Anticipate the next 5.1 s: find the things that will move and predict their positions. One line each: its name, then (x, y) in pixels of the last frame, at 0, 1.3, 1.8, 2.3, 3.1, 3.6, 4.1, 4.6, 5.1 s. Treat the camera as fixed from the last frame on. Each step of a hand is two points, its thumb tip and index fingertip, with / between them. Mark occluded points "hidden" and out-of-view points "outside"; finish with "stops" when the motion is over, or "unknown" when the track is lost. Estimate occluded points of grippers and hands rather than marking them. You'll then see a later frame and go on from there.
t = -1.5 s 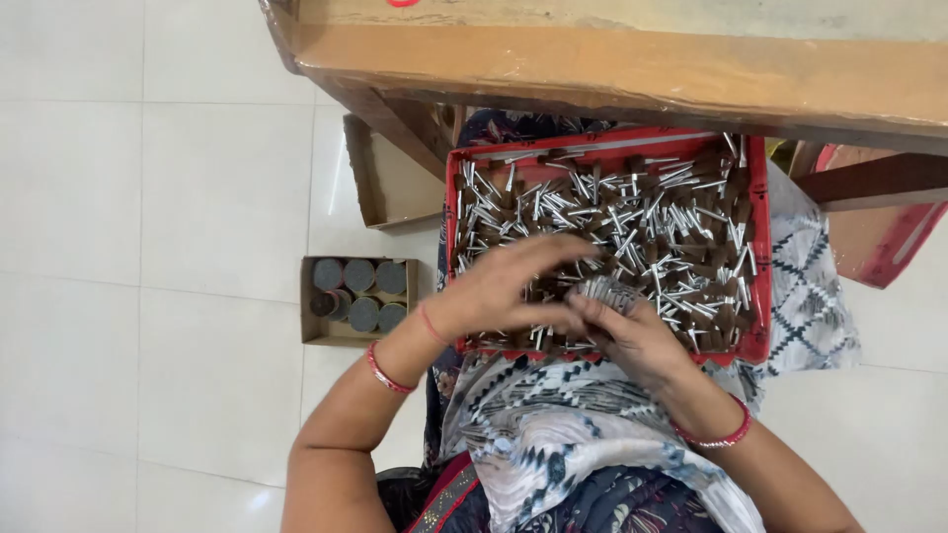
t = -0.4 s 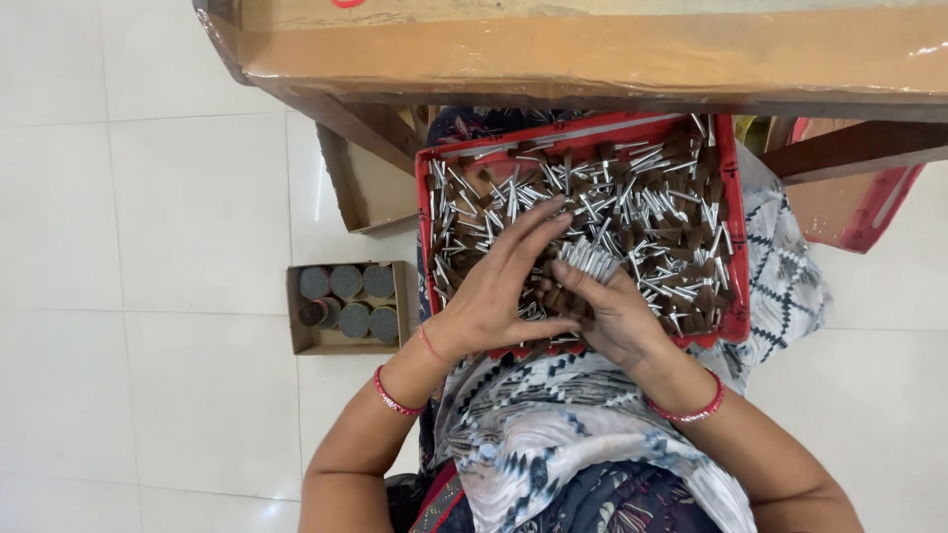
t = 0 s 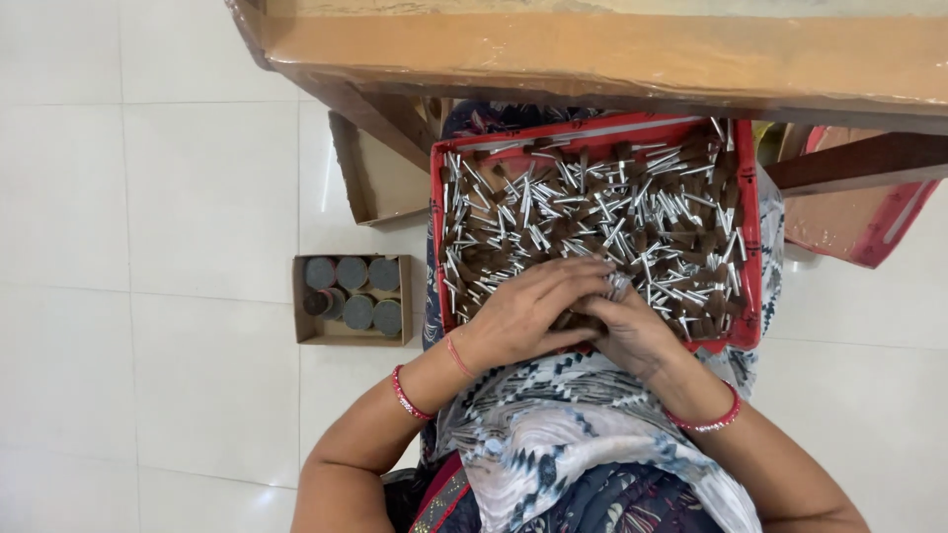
bundle of brush heads with silver ferrules: (607, 293) (605, 253) (602, 273) (601, 303) (625, 289) (595, 287) (597, 297) (580, 292) (602, 276)
left hand: (592, 343)/(607, 283) (548, 284)/(564, 258) (562, 272)/(569, 250) (590, 350)/(622, 272) (519, 240)/(511, 228) (579, 333)/(560, 266) (479, 229)/(498, 206) (542, 288)/(551, 274) (480, 296)/(474, 277)
right hand: (582, 301)/(575, 275) (588, 248)/(577, 239) (582, 278)/(569, 264) (577, 314)/(563, 290) (610, 283)/(598, 273) (576, 289)/(564, 282) (577, 301)/(570, 294) (588, 258)/(563, 268) (581, 276)/(577, 262)

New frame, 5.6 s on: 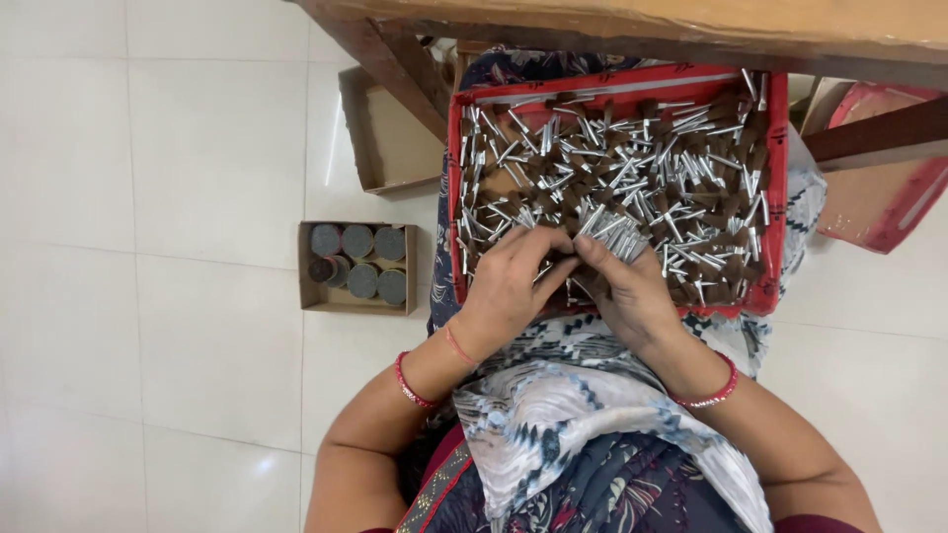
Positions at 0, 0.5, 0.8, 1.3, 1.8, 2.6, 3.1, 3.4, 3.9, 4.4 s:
bundle of brush heads with silver ferrules: (607, 240) (632, 239) (626, 239) (605, 255) (594, 260) (596, 257) (617, 255) (632, 251) (641, 243) (656, 245)
left hand: (571, 266)/(565, 246) (571, 269)/(571, 252) (586, 273)/(588, 256) (556, 237)/(565, 207) (553, 241)/(572, 199) (602, 309)/(626, 214) (595, 329)/(625, 231) (561, 485)/(583, 348) outside (523, 260)/(542, 240)
right hand: (590, 243)/(589, 230) (613, 234)/(599, 227) (601, 239)/(601, 226) (582, 268)/(573, 248) (573, 278)/(562, 257) (579, 262)/(567, 246) (592, 253)/(583, 236) (606, 256)/(601, 234) (611, 246)/(609, 224) (624, 249)/(620, 229)

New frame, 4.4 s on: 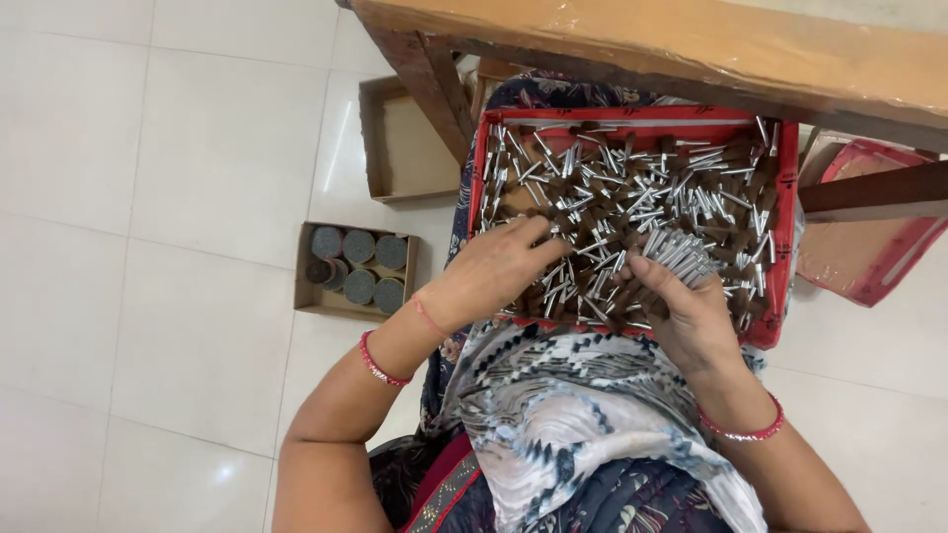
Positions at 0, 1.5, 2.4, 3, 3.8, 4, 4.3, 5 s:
bundle of brush heads with silver ferrules: (674, 264) (646, 252) (657, 257) (683, 257) (631, 270) (641, 256) (641, 253) (662, 241)
left hand: (544, 266)/(566, 248) (629, 235)/(637, 213) (642, 302)/(687, 218) (566, 243)/(563, 230) (615, 227)/(628, 210) (616, 223)/(624, 206) (623, 248)/(633, 228) (625, 247)/(623, 230)
right hand: (643, 264)/(639, 245) (623, 251)/(624, 231) (631, 255)/(628, 232) (648, 250)/(647, 240) (602, 280)/(599, 268) (628, 258)/(613, 248) (628, 255)/(616, 245) (659, 236)/(644, 223)

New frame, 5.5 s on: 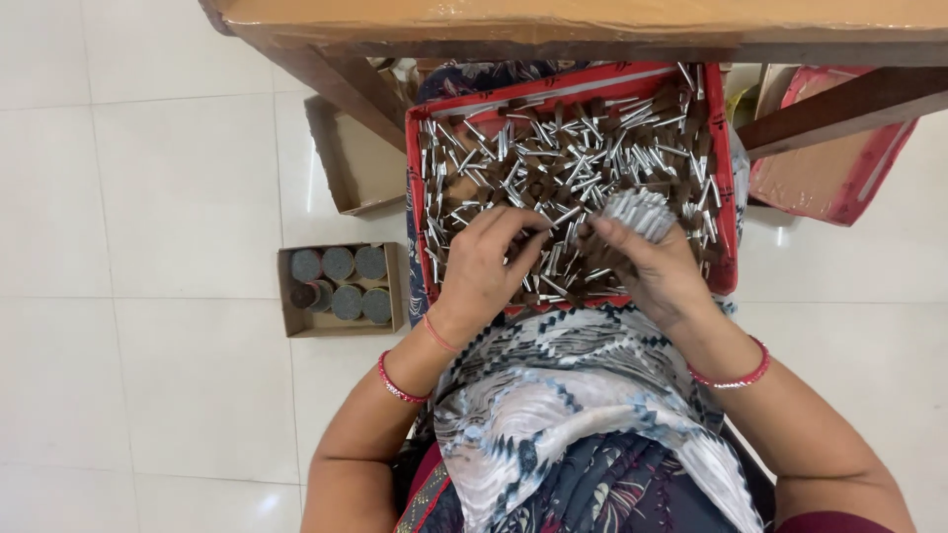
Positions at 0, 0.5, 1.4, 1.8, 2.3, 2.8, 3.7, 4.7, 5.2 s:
bundle of brush heads with silver ferrules: (634, 224) (677, 206) (611, 228) (607, 239) (654, 225) (712, 225) (651, 231) (606, 245) (619, 233)
left hand: (541, 238)/(538, 226) (585, 306)/(555, 264) (568, 262)/(565, 216) (595, 283)/(601, 173) (640, 268)/(694, 192) (577, 269)/(564, 249) (584, 241)/(582, 221) (582, 241)/(594, 211) (604, 273)/(607, 199)
right hand: (606, 224)/(606, 214) (645, 202)/(649, 183) (590, 232)/(585, 222) (587, 247)/(582, 224) (614, 230)/(608, 194) (687, 232)/(680, 223) (622, 235)/(622, 214) (580, 272)/(578, 245) (598, 245)/(595, 220)

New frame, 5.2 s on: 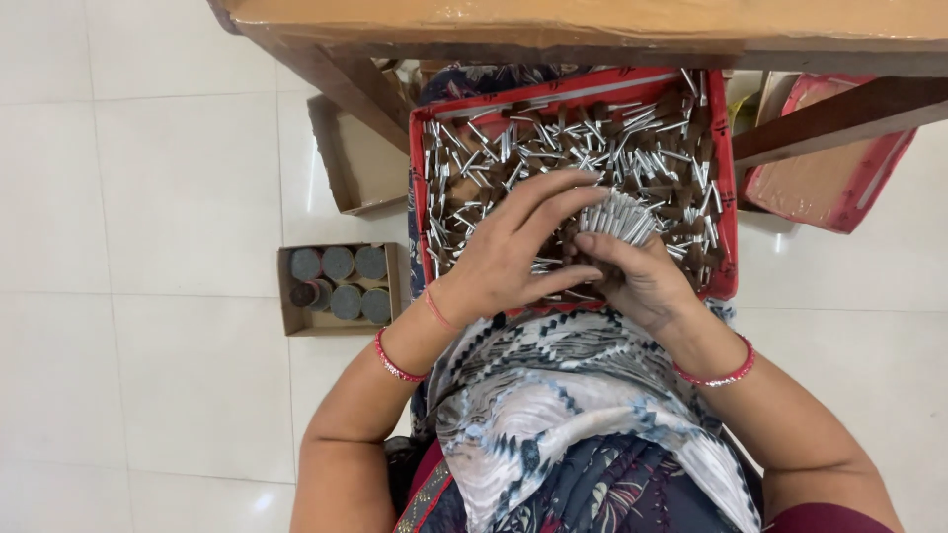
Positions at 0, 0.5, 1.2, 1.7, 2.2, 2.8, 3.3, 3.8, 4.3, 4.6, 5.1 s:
bundle of brush heads with silver ferrules: (613, 228) (607, 238) (614, 227) (577, 242) (579, 268) (594, 241) (565, 246) (576, 246) (577, 267) (581, 247) (621, 225)
left hand: (596, 267)/(599, 193) (507, 250)/(503, 238) (512, 286)/(503, 267) (543, 270)/(535, 253) (574, 319)/(598, 235) (500, 183)/(479, 158) (530, 270)/(542, 253) (573, 294)/(558, 189) (568, 311)/(590, 236) (517, 172)/(511, 150) (521, 184)/(510, 171)
right hand: (592, 240)/(589, 215) (582, 248)/(579, 237) (589, 236)/(586, 219) (559, 252)/(557, 233) (555, 285)/(546, 261) (572, 250)/(568, 240) (568, 237)/(547, 247) (554, 265)/(551, 233) (547, 280)/(539, 257) (557, 272)/(555, 263) (593, 231)/(591, 219)

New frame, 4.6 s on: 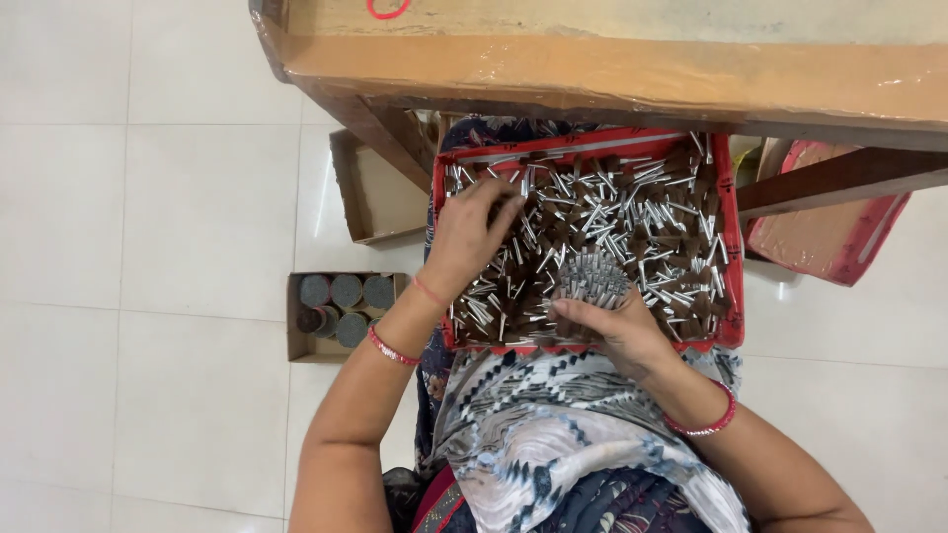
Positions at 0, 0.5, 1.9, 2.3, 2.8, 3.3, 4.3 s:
bundle of brush heads with silver ferrules: (590, 284) (629, 267) (591, 321) (632, 278) (644, 262) (606, 286) (609, 319)
left hand: (533, 211)/(529, 191) (537, 222)/(527, 210) (585, 361)/(612, 295) (529, 221)/(534, 207) (555, 247)/(542, 226) (561, 301)/(580, 283) (602, 357)/(644, 287)
right hand: (565, 307)/(563, 298) (603, 270)/(601, 259) (564, 337)/(553, 313) (603, 286)/(601, 275) (614, 264)/(613, 255) (599, 281)/(578, 279) (580, 329)/(570, 307)

